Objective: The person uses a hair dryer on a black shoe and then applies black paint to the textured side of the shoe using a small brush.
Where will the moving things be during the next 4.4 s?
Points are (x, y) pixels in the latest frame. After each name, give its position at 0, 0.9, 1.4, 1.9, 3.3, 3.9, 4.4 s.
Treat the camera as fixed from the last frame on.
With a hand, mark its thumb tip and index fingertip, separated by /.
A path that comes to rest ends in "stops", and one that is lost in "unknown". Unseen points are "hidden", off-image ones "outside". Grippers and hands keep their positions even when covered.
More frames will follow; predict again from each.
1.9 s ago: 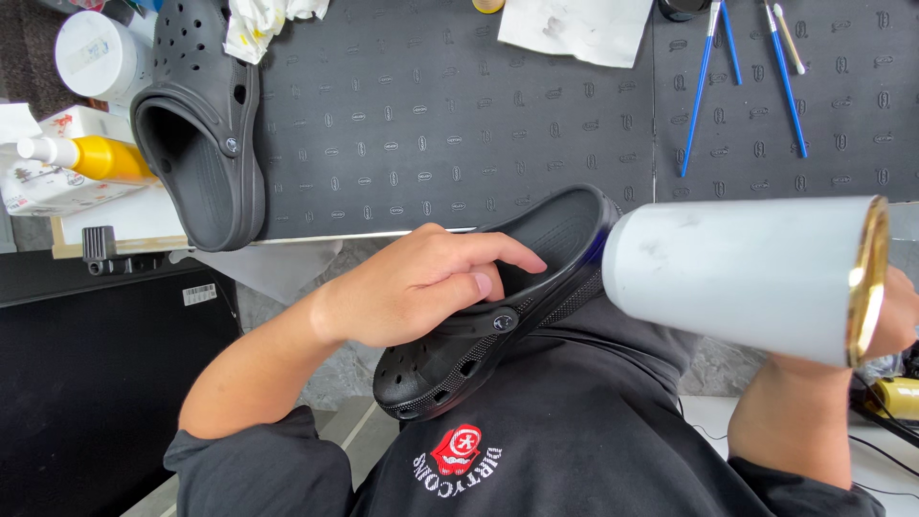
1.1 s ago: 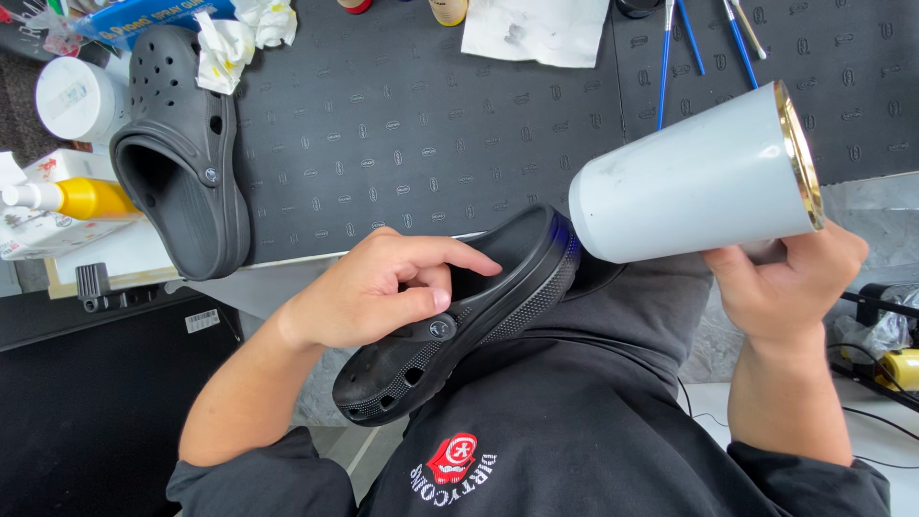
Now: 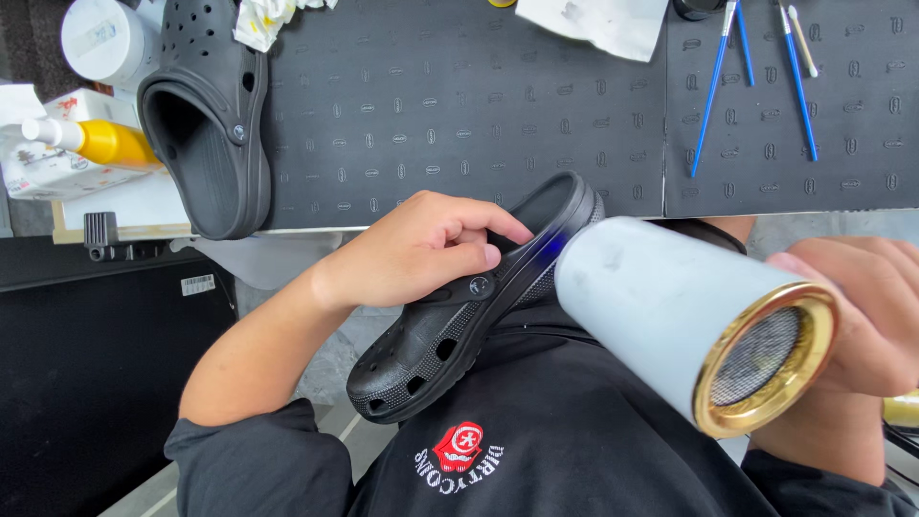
black clog shoe: (481, 299) (484, 233) (494, 232) (505, 262) (503, 257) stops
white and gold hair dryer: (696, 323) (698, 264) (715, 287) (664, 151) (593, 101) (606, 120) (611, 113)
left hand: (494, 257)/(526, 244) (473, 227)/(471, 152) (484, 249)/(465, 170) (480, 255)/(479, 188) (477, 240)/(477, 177) (479, 238)/(479, 167) (475, 232)/(474, 164)
right hand: (725, 277)/(767, 257) (743, 243)/(762, 245) (734, 251)/(774, 225) (687, 188)/(778, 78) (672, 154)/(806, 82) (687, 155)/(823, 99) (688, 161)/(813, 106)

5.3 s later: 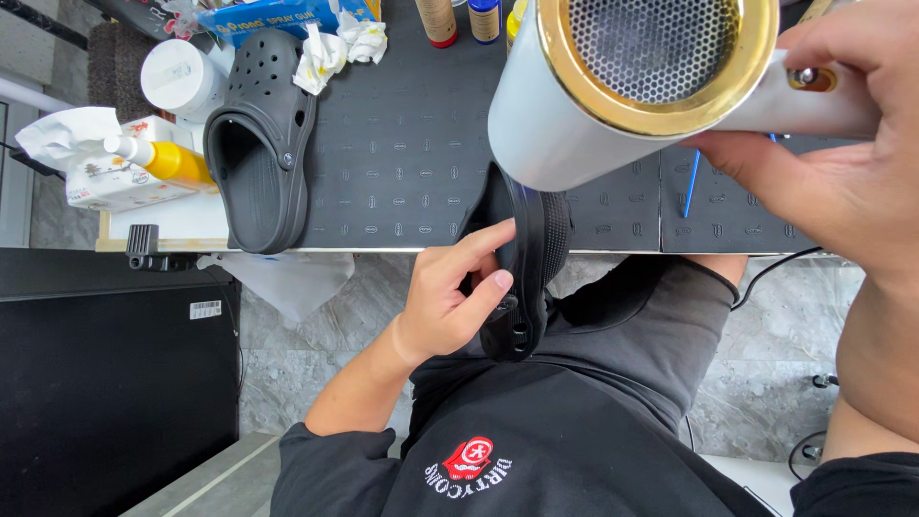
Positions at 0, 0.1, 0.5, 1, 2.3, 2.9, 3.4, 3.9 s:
black clog shoe: (527, 261) (529, 261) (537, 265) (526, 285) (503, 190) (501, 305) (504, 291) (494, 262)
white and gold hair dryer: (639, 79) (626, 86) (667, 89) (661, 159) (587, 293) (585, 236) (595, 217) (698, 92)
left hand: (502, 274)/(510, 224) (503, 277)/(513, 229) (507, 299)/(522, 260) (503, 280)/(517, 233) (481, 250)/(486, 187) (484, 247)/(488, 189) (486, 247)/(492, 190) (504, 213)/(519, 161)
right hand: (712, 146)/(793, 72) (708, 157)/(785, 70) (732, 154)/(805, 84) (724, 204)/(798, 143) (667, 271)/(733, 224) (661, 229)/(731, 186) (667, 223)/(745, 169) (724, 165)/(819, 95)

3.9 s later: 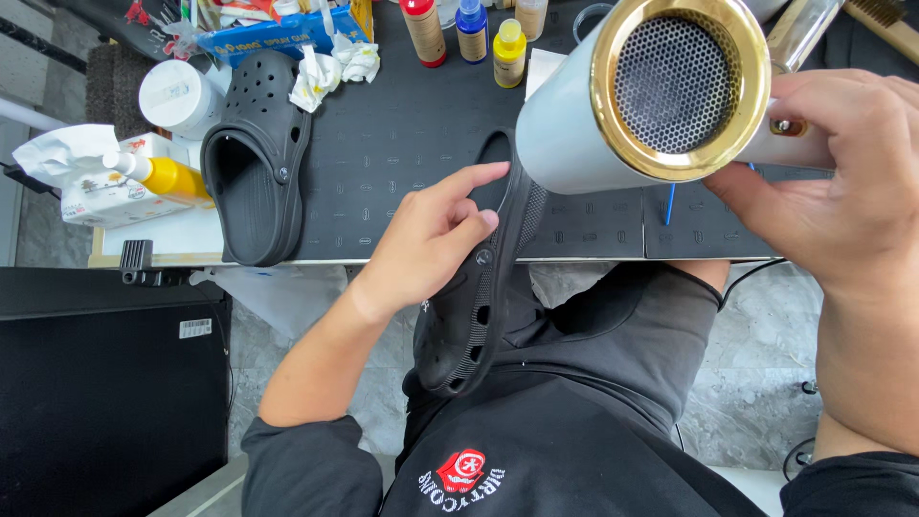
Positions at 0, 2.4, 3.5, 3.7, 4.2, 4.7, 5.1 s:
black clog shoe: (481, 266) (530, 257) (535, 276) (506, 281) (467, 306) (439, 312) (462, 309)
white and gold hair dryer: (661, 101) (735, 142) (743, 160) (704, 192) (681, 222) (594, 298) (710, 227)
left hand: (489, 219)/(502, 169) outside (496, 308)/(496, 288) (470, 298)/(468, 284) (457, 275)/(459, 273) (444, 265)/(452, 276) (420, 278)/(417, 285)
right hand: (689, 167)/(764, 100) (747, 190)/(822, 163) (730, 229)/(786, 208) (723, 232)/(766, 203) (680, 265)/(708, 193) (643, 296)/(664, 216) (728, 255)/(770, 202)

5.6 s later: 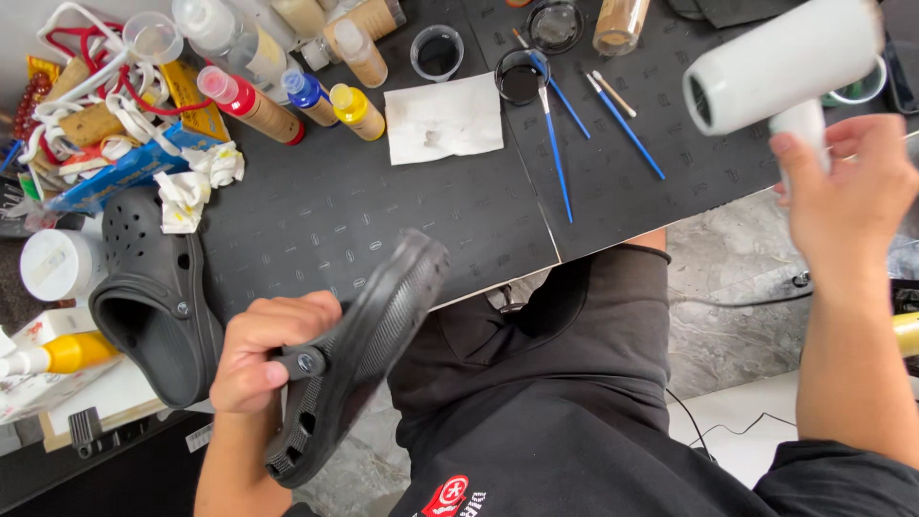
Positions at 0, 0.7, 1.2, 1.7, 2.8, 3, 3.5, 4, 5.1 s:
black clog shoe: (359, 352) (389, 200) (429, 260) (411, 319) (384, 310) (391, 311) (398, 313) (406, 309) (420, 314)
white and gold hair dryer: (787, 79) (723, 79) stops
left hand: (275, 379)/(301, 364) (386, 302)/(379, 275) (405, 376)/(400, 311) (405, 432)/(412, 378) (417, 384)/(370, 374) (420, 390)/(377, 379) (426, 399)/(389, 385) (443, 389)/(411, 377) (462, 396)/(431, 385)
right hand: (781, 139)/(826, 139) (526, 272)/(527, 146) (484, 331)/(478, 187) (470, 372)/(471, 247) (511, 224)/(517, 192) (573, 178)/(534, 163) (561, 183)/(541, 172) (469, 418)/(461, 399) (493, 365)/(483, 396)

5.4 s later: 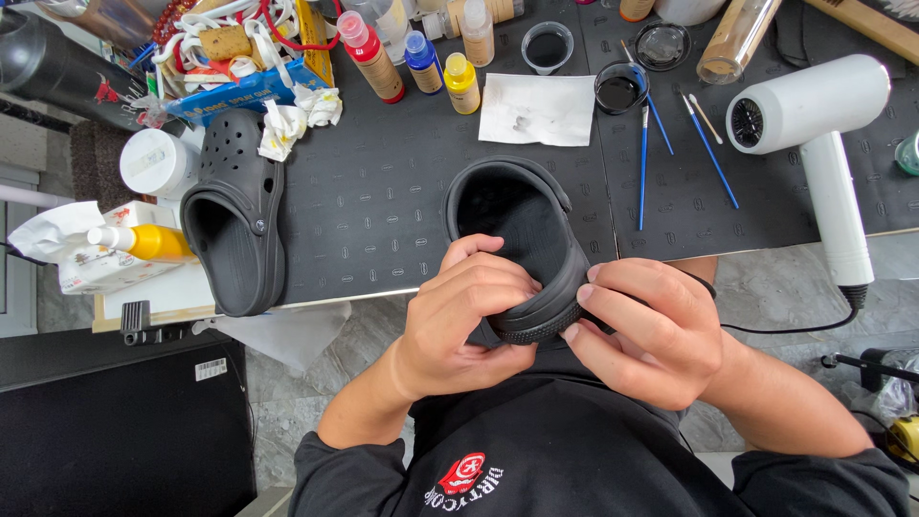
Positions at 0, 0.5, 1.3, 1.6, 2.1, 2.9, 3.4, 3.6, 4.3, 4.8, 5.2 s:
black clog shoe: (518, 247) (517, 243) (456, 248) (457, 240) (457, 227) (465, 102) (471, 106) (467, 108) (460, 92) (547, 87) (574, 95)
blue flat paintbrush: (642, 167) (642, 167) (642, 167) (642, 167) (642, 167) (661, 27) (652, 36) (648, 33) (656, 41) (666, 46) (674, 51)
left hand: (536, 330)/(528, 301) (528, 323)/(517, 291) (477, 318)/(457, 288) (477, 311)/(458, 287) (484, 307)/(458, 280) (463, 168)/(413, 107) (442, 164)/(413, 89) (441, 168)/(416, 94) (440, 138)/(402, 79) (547, 158)/(540, 81) (579, 175)/(575, 101)
right hand: (580, 316)/(573, 318) (586, 298)/(621, 302) (677, 196)/(655, 177) (649, 188)/(638, 174) (653, 179)/(645, 172) (647, 41)/(665, 33) (639, 49)/(657, 35) (636, 48)/(654, 35) (640, 54)/(654, 40) (651, 56)/(658, 47) (656, 61)/(663, 54)

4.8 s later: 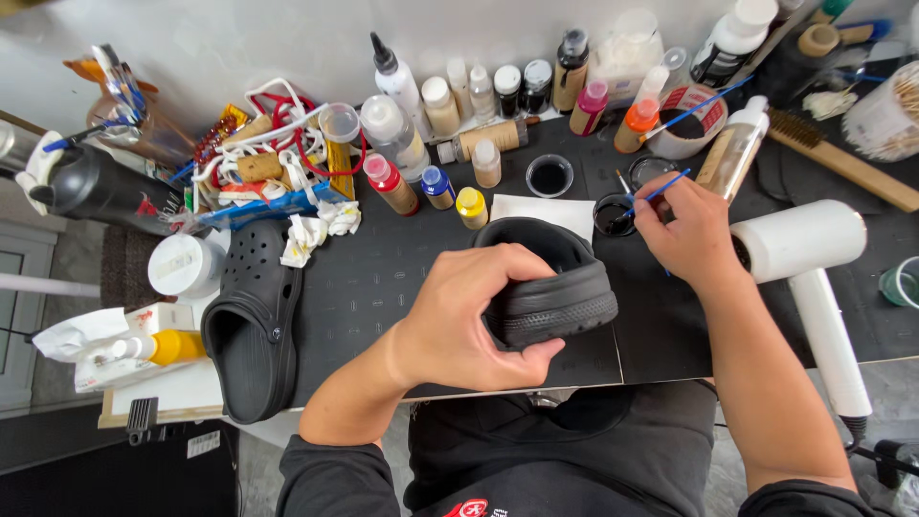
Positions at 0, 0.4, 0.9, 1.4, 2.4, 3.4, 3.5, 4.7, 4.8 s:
black clog shoe: (549, 283) (574, 290) (583, 294) (592, 301) stops
blue flat paintbrush: (653, 194) (662, 197) (841, 242) (802, 426) (789, 440) (762, 443) (781, 435) (799, 420) (795, 433)
left hand: (549, 344)/(543, 283) (581, 359)/(576, 303) (602, 358)/(581, 329) (599, 370)/(587, 344) (598, 372)/(585, 344) (598, 366)/(608, 327) (598, 367)/(612, 326) (599, 369)/(603, 334) (600, 371)/(605, 336)
right hand: (640, 200)/(647, 194) (645, 203)/(652, 198) (855, 239)/(852, 246) (883, 459)/(854, 424) (855, 482)/(845, 445) (812, 478)/(809, 445) (820, 474)/(818, 438) (845, 457)/(841, 425) (841, 472)/(833, 434)

